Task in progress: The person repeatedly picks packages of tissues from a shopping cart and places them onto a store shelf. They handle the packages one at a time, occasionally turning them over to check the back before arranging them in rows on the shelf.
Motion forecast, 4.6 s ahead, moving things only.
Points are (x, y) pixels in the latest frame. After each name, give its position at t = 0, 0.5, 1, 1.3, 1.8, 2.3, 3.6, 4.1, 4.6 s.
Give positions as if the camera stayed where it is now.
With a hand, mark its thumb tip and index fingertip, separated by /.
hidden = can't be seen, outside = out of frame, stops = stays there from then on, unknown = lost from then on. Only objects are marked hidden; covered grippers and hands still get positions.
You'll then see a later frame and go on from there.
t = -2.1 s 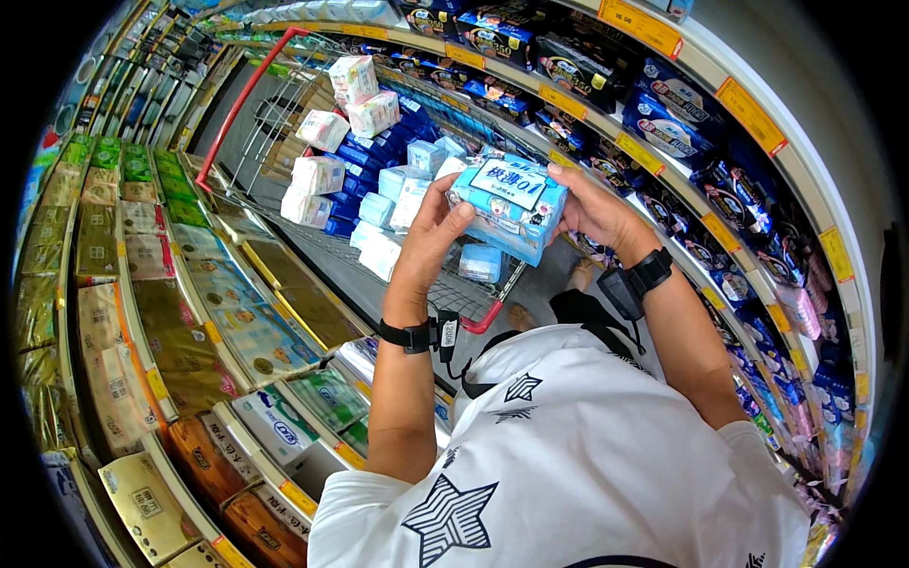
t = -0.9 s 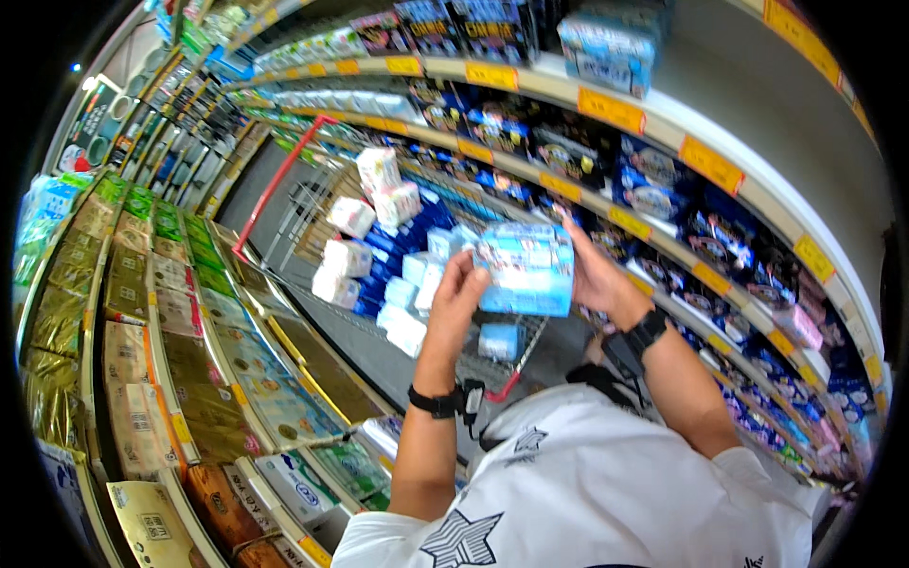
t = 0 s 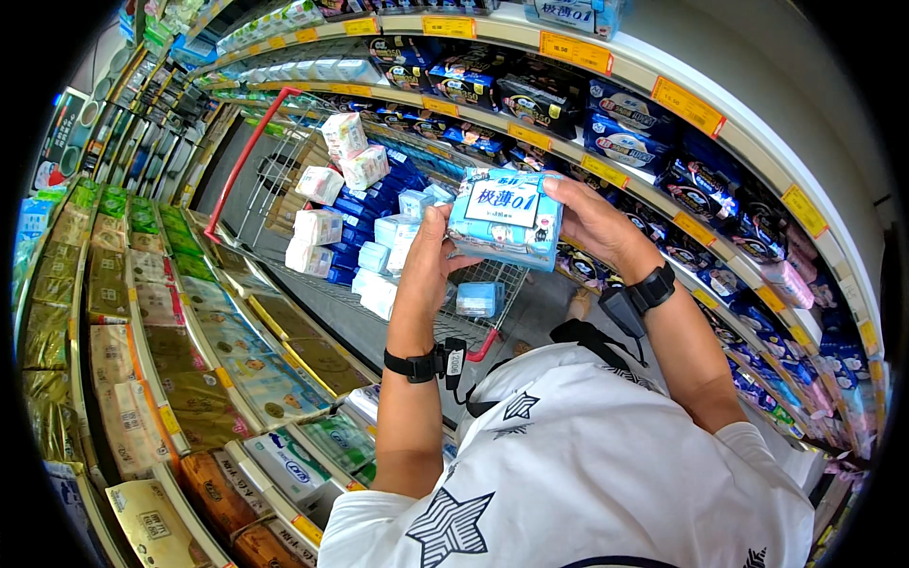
light blue tissue pack: (506, 217) (519, 204) (481, 206) (454, 228) (461, 205) (573, 51) outside outside outside
left hand: (431, 207)/(463, 204) (471, 192)/(485, 187) (443, 196)/(467, 184) (499, 219)/(495, 197) (434, 188)/(450, 175) (469, 55)/(484, 58) outside outside outside
right hand: (547, 176)/(519, 181) (564, 174)/(537, 163) (561, 180)/(530, 162) (518, 243)/(492, 220) (507, 233)/(509, 185) (589, 105)/(610, 41) outside outside outside

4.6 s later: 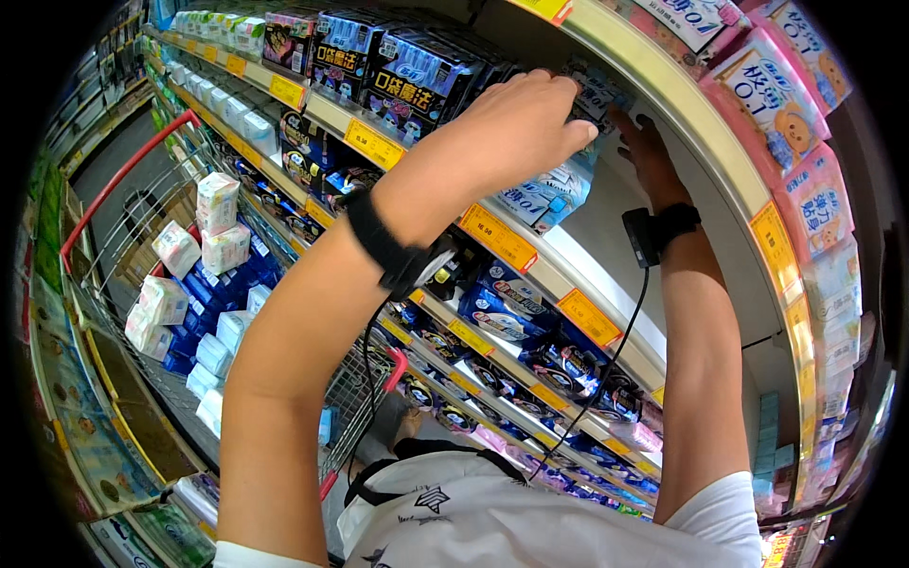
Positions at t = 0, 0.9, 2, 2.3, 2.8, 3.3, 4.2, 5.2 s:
light blue tissue pack: (327, 426) (327, 426) (329, 396) (333, 387) (311, 399) (306, 412) (319, 428) (347, 408)
left hand: (584, 131)/(566, 95) (320, 390)/(313, 391) (316, 394)/(314, 391) (304, 386)/(302, 388) (259, 380)/(277, 368) (253, 382)/(287, 372) (317, 404)/(287, 333) (299, 403)/(297, 356)
right hand: (613, 111)/(627, 116) (406, 389)/(396, 386) (406, 381)/(396, 382) (392, 366)/(385, 368) (351, 377)/(336, 372) (348, 369)/(331, 375) (352, 378)/(328, 357) (394, 369)/(366, 353)

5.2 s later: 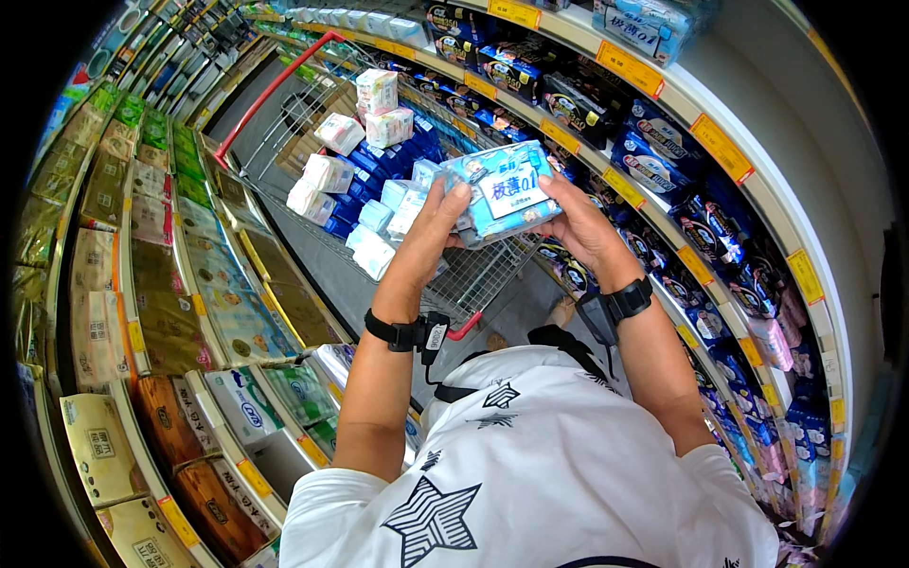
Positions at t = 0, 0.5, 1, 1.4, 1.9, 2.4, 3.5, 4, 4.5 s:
light blue tissue pack: (500, 193) (545, 178) (553, 171) (522, 165) (491, 170) (500, 161) outside outside outside
left hand: (456, 185)/(459, 176) (461, 167)/(497, 163) (450, 164)/(486, 159) (446, 171)/(459, 160) (448, 170)/(463, 155) (441, 156)/(468, 136) outside outside outside
right hand: (546, 174)/(522, 173) (580, 177)/(528, 177) (577, 175)/(524, 174) (569, 170)/(546, 154) (549, 191)/(550, 144) (538, 215)/(559, 141) outside (690, 14)/outside (685, 23)/outside

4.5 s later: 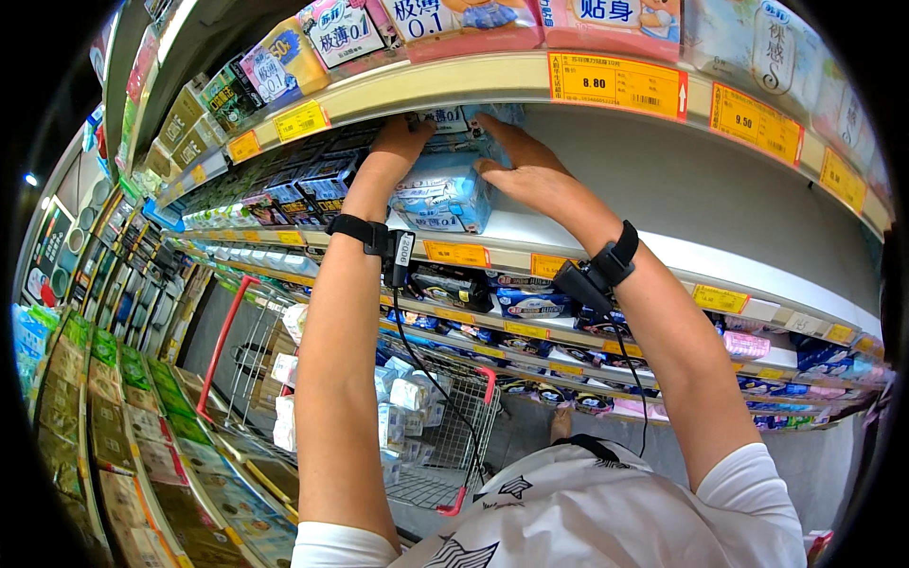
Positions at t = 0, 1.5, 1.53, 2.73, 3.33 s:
white tissue pack: hidden (368, 460) (369, 460) (376, 459) (403, 433)
left hand: (435, 123)/(417, 110) (367, 459)/(330, 449) (372, 462)/(333, 450) (374, 467)/(339, 439) (369, 441)/(381, 425)
right hand: (481, 162)/(486, 115) (460, 402)/(451, 386) (460, 404)/(451, 388) (451, 425)/(448, 410) (420, 436)/(417, 398)

